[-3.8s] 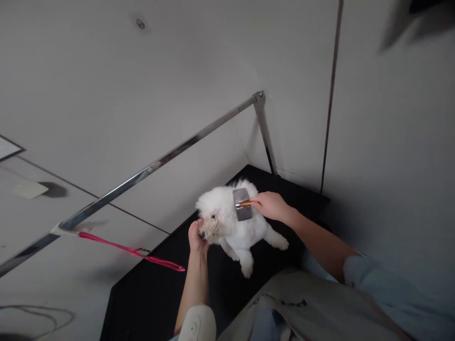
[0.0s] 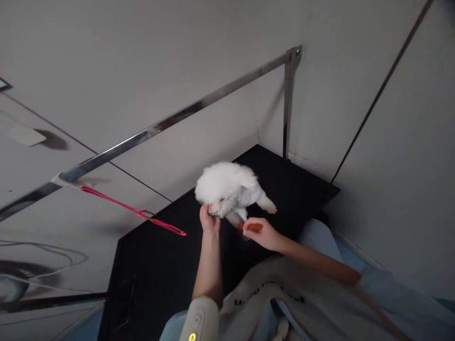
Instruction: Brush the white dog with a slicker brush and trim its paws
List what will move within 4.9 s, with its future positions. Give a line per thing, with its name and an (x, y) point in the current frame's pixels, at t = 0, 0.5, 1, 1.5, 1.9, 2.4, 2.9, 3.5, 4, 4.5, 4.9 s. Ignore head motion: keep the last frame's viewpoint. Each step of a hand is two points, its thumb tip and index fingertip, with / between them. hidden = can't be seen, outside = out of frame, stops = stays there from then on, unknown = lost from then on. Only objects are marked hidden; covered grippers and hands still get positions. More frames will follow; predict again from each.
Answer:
slicker brush with wooden handle: (243, 226) (237, 207) (244, 205) (244, 185) (238, 195) (245, 186) (231, 206) (237, 193) (243, 193) (244, 208) (246, 204)
small white dog: (231, 189) (229, 186) (228, 186) (227, 187) (228, 187) (230, 186) (230, 186) (231, 187) (228, 196) stops
left hand: (208, 202)/(208, 212) (211, 204)/(208, 215) (208, 202)/(206, 213) (205, 199)/(206, 197) (205, 198)/(206, 194) (208, 197)/(208, 194) unknown
right hand: (241, 233)/(242, 230) (246, 206)/(248, 206) (249, 203)/(251, 202) (247, 194)/(249, 192) (245, 196)/(247, 194) (247, 195)/(250, 194) (250, 200)/(253, 199) (252, 182)/(255, 181) (250, 185)/(252, 183) (247, 198)/(248, 195) (247, 198)/(249, 196)

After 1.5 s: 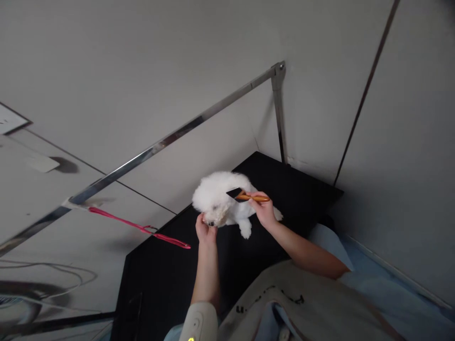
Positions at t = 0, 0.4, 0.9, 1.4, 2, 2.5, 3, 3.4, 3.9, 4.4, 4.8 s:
slicker brush with wooden handle: (241, 196) (235, 206) (242, 197) (230, 217) (235, 204) (240, 204) (242, 219) (244, 215) (241, 217) (241, 224) (240, 210)
small white dog: (226, 198) (227, 198) (228, 197) (229, 197) (229, 198) (227, 207) stops
right hand: (244, 204)/(246, 202) (242, 207)/(244, 204) (245, 206)/(248, 204) (248, 210)/(251, 209) (248, 192)/(251, 191) (246, 195)/(249, 193) (244, 209)/(245, 206) (245, 209)/(246, 207) (242, 207)/(245, 207) (240, 207)/(243, 207) (238, 209)/(240, 209)

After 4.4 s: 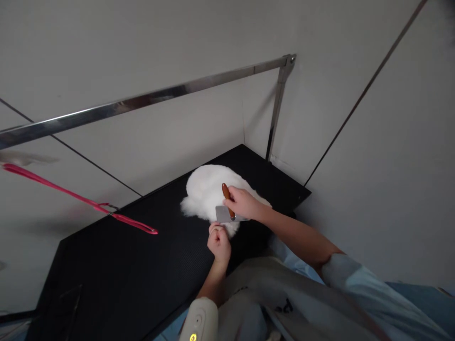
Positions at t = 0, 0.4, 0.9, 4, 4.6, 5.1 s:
slicker brush with wooden handle: (227, 210) (228, 196) (233, 188) (239, 192) (264, 204) (271, 200)
small white dog: (212, 192) (212, 194) (213, 195) (216, 193) (220, 197) (220, 198)
left hand: (223, 228)/(225, 240) (220, 227)/(224, 234) (219, 226)/(220, 235) (209, 221)/(205, 227) (211, 229)/(205, 237) (210, 230)/(203, 238)
right hand: (229, 192)/(232, 193) (227, 194)/(229, 194) (234, 188)/(235, 186) (247, 186)/(246, 189) (272, 198)/(273, 199) (270, 196)/(269, 198)

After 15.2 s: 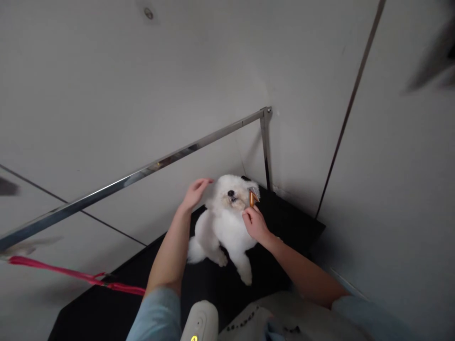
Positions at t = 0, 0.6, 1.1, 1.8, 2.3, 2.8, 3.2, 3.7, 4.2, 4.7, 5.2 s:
slicker brush with wooden handle: (252, 198) (241, 217) (239, 220) (232, 219) (230, 229) (228, 239) (231, 231) (224, 253) (229, 242) (222, 253) (241, 226)
small white dog: (226, 223) (227, 227) (221, 227) (220, 233) (224, 230) (220, 231) (217, 237) (221, 232) (221, 226) (223, 231) (224, 230)
left hand: (210, 183)/(212, 186) (257, 188)/(251, 190) (259, 190)/(251, 192) (248, 184)/(240, 190) (244, 184)/(236, 192) (242, 188)/(233, 196) (244, 192)/(232, 198) (251, 194)/(239, 199) (253, 192)/(241, 197) (249, 188)/(240, 194) (250, 190)/(242, 197)
right hand: (244, 213)/(244, 219) (243, 235)/(242, 224) (230, 235)/(231, 233) (231, 246)/(229, 228) unknown

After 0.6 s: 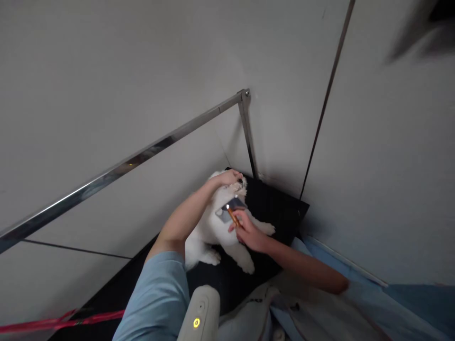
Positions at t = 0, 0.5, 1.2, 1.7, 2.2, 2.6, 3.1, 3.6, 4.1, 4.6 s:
slicker brush with wooden handle: (232, 211) (230, 215) (222, 215) (221, 225) (221, 237) (223, 228) (218, 252) (222, 239) (216, 251) (233, 220)
small white dog: (218, 224) (212, 225) (211, 231) (215, 228) (211, 230) (209, 238) (212, 231) (211, 226) (214, 229) (215, 228)
left hand: (245, 178)/(238, 182) (247, 180)/(239, 184) (235, 176)/(228, 183) (230, 176)/(223, 186) (229, 181)/(220, 191) (232, 186)/(220, 194) (239, 187)/(227, 194) (241, 185)/(229, 191) (236, 180)/(227, 188) (238, 182)/(230, 191)
right hand: (235, 230)/(233, 219) (222, 232)/(222, 229) (225, 243)/(220, 224) unknown

